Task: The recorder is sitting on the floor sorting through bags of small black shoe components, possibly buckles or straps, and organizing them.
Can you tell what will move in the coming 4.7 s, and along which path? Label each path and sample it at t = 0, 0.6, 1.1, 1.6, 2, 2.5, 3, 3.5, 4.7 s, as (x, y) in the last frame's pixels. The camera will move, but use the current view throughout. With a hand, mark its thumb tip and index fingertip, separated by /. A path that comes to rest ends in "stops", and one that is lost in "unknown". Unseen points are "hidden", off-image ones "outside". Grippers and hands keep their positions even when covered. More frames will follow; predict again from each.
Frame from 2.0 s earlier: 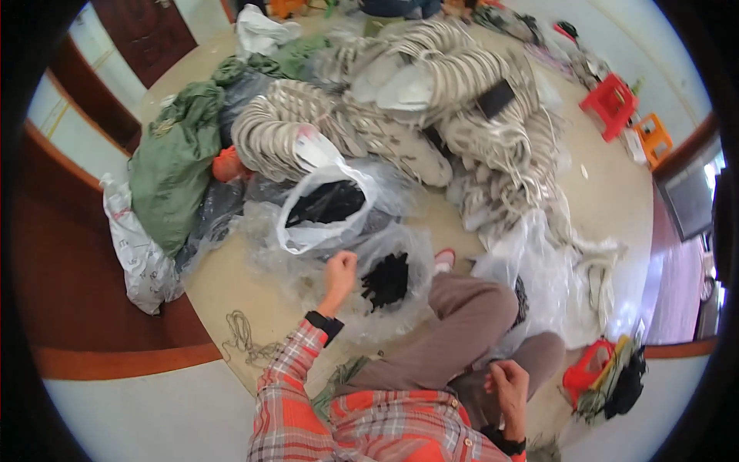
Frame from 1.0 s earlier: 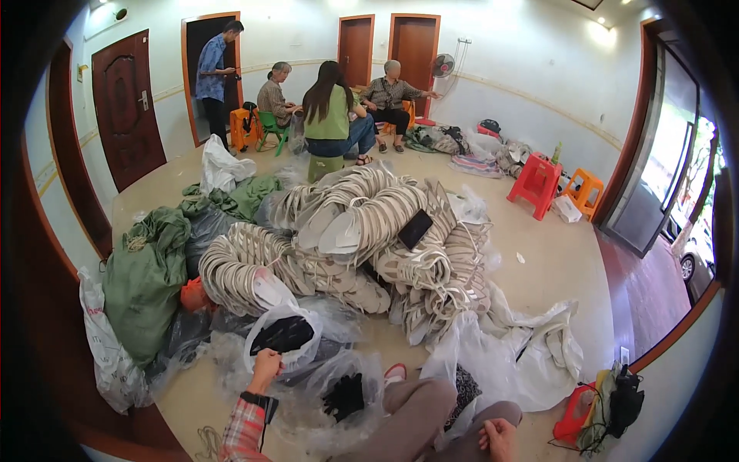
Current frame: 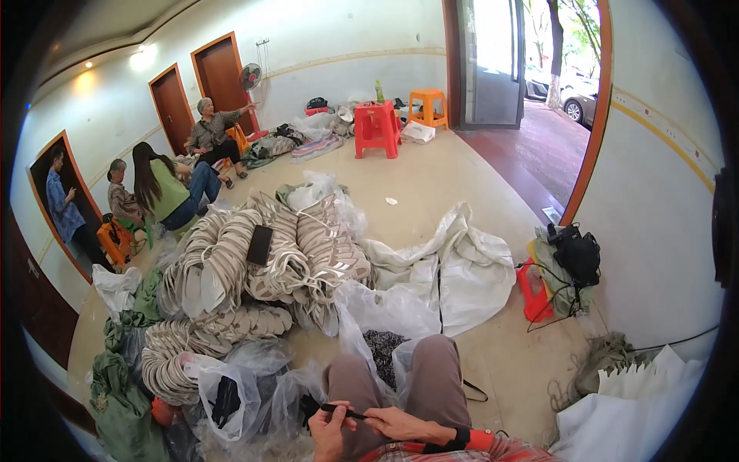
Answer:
black strap: (345, 412) (364, 415) (350, 409) (347, 412) (351, 411) (358, 417) (360, 417) (391, 404) (322, 388)
left hand: (343, 406)/(350, 405) (355, 408)/(359, 402) (348, 407)/(357, 399) (350, 412)/(358, 402) (350, 413)/(359, 402) (357, 416)/(364, 410) (354, 414)/(358, 408) (294, 417)/(295, 413) (340, 412)/(315, 398)
right hand: (368, 420)/(366, 420) (372, 416)/(372, 419) (362, 418)/(361, 423) (359, 421)/(358, 427) (364, 420)/(363, 424) (374, 425)/(373, 416) (373, 427)/(367, 414) (386, 405)/(385, 394) (318, 400)/(315, 404)

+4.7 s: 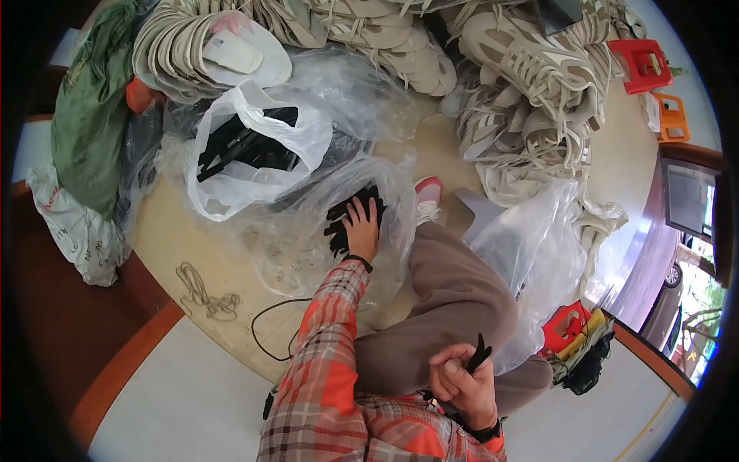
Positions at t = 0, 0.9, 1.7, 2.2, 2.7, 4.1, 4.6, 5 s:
left hand: (373, 232)/(368, 197) (390, 249)/(386, 232) (375, 248)/(373, 244) (346, 231)/(340, 222) (359, 227)/(341, 210) (353, 233)/(350, 231) (375, 237)/(374, 235) (371, 226)/(373, 219)
right hand: (449, 364)/(436, 358) (447, 377)/(433, 370) (446, 378)/(434, 371) (452, 375)/(439, 366) (448, 376)/(436, 368) (451, 376)/(439, 368) (443, 382)/(429, 371) (450, 375)/(438, 368)

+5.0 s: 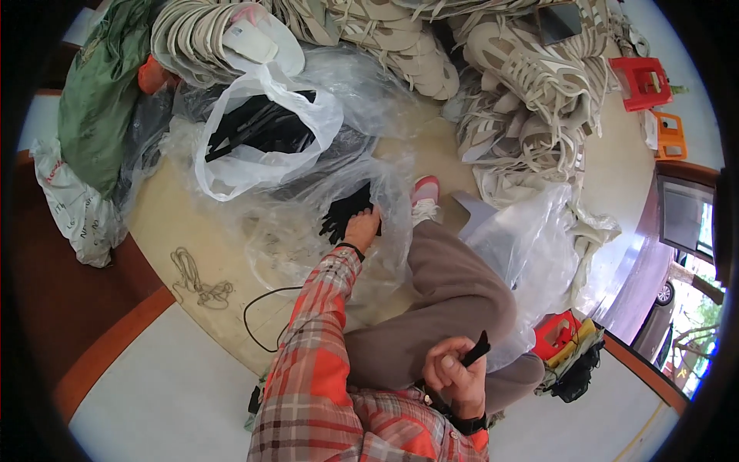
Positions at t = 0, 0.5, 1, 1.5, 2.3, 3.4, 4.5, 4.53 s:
black strap: (473, 355) (454, 357) (483, 373) (476, 348) (516, 386) (504, 367) stops
left hand: (371, 222)/(374, 216) (335, 232)/(338, 236) (485, 359)/(482, 361) (477, 331)/(477, 337) (459, 289)/(460, 285) stops
right hand: (446, 359)/(434, 352) (454, 357)/(448, 338) (476, 377)/(463, 367) (478, 366)/(483, 348) (519, 385)/(516, 378) (512, 365)/(513, 357) stops

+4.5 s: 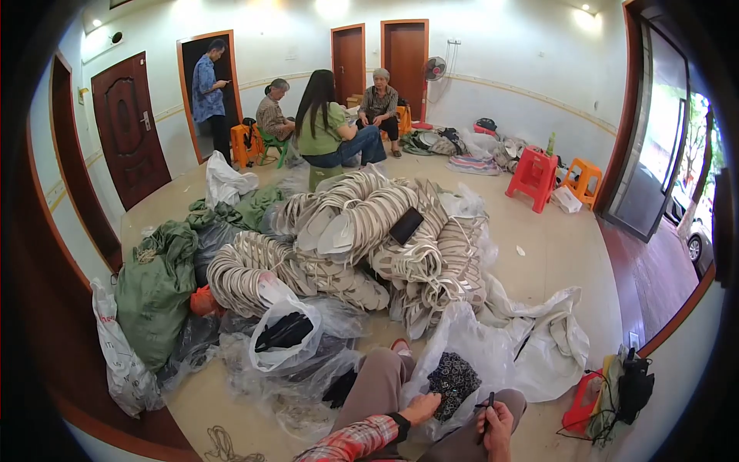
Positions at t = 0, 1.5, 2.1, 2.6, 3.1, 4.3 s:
black strap: (486, 416) (433, 422) (429, 422) (426, 417) (417, 409) (422, 433)
left hand: (436, 403)/(436, 400) (409, 392)/(416, 388) (413, 399)/(424, 392) (421, 417)/(430, 404) (416, 414)/(421, 410) (420, 425)/(427, 424)
right hand: (490, 408)/(488, 405) (435, 425)/(432, 416) (431, 425)/(426, 416) (430, 423)/(433, 412) (427, 419)/(426, 422) (421, 440)/(430, 425)

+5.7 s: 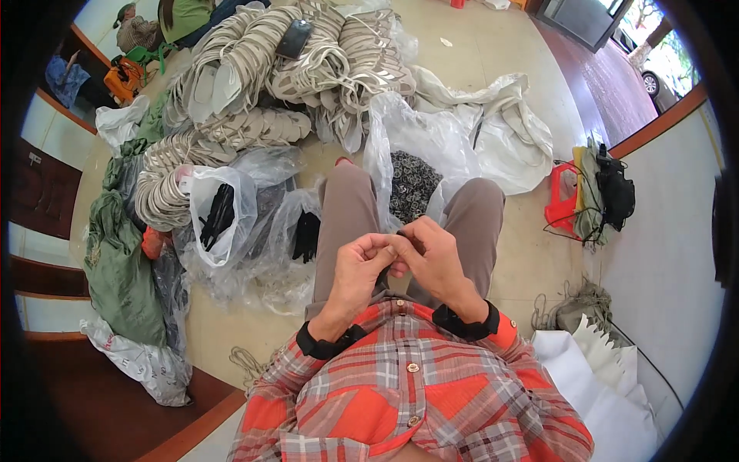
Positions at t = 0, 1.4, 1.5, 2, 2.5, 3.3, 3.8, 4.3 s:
black strap: (391, 245) (404, 255) (404, 255) (402, 256) (395, 270) (388, 273) (386, 271) (372, 263)
left hand: (395, 248)/(401, 243) (401, 260)/(406, 251) (400, 260)/(404, 253) (395, 262)/(401, 258) (397, 268)/(400, 259) (383, 271)/(393, 253) (384, 266)/(386, 245) (389, 271)/(390, 256)
right hand: (399, 237)/(402, 238) (413, 237)/(412, 248) (412, 235)/(411, 245) (413, 233)/(409, 245) (404, 290)/(399, 273) (397, 293)/(395, 279) (403, 268)/(401, 258) (396, 258)/(387, 251)

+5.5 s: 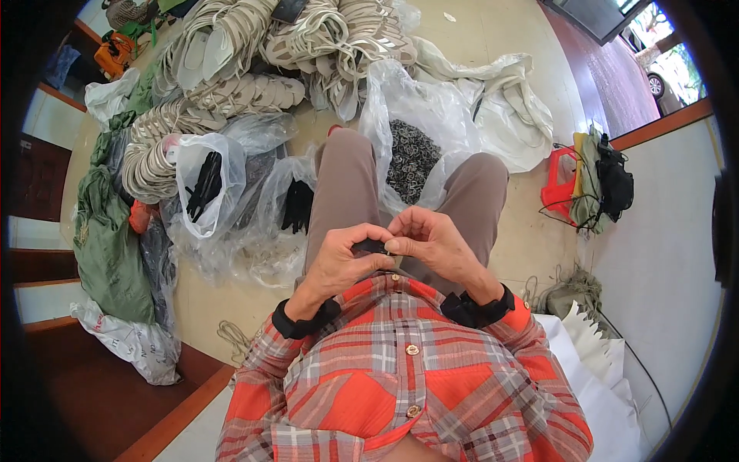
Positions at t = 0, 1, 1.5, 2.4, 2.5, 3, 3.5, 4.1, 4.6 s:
black strap: (371, 247) (370, 224) (270, 207) hidden hidden hidden hidden hidden hidden
small metal buckle: (387, 247) (371, 224) hidden hidden hidden hidden hidden hidden hidden
black strap: hidden hidden hidden hidden (198, 198) (177, 199) (305, 192) (404, 229) (435, 245)
left hand: (388, 261)/(392, 243) (361, 226)/(364, 222) (267, 192)/(270, 194) (235, 202)/(234, 201) (204, 202)/(200, 202) (179, 194)/(178, 197) (292, 229)/(290, 219) (390, 194)/(394, 201) (402, 180)/(406, 170)
right hand: (391, 245)/(391, 236) (378, 221)/(377, 228) (359, 238)/(357, 239) (375, 213)/(375, 219) (376, 213)/(375, 218) (388, 211)/(386, 216) (355, 197)/(340, 201) (409, 228)/(402, 204) (437, 239)/(429, 234)

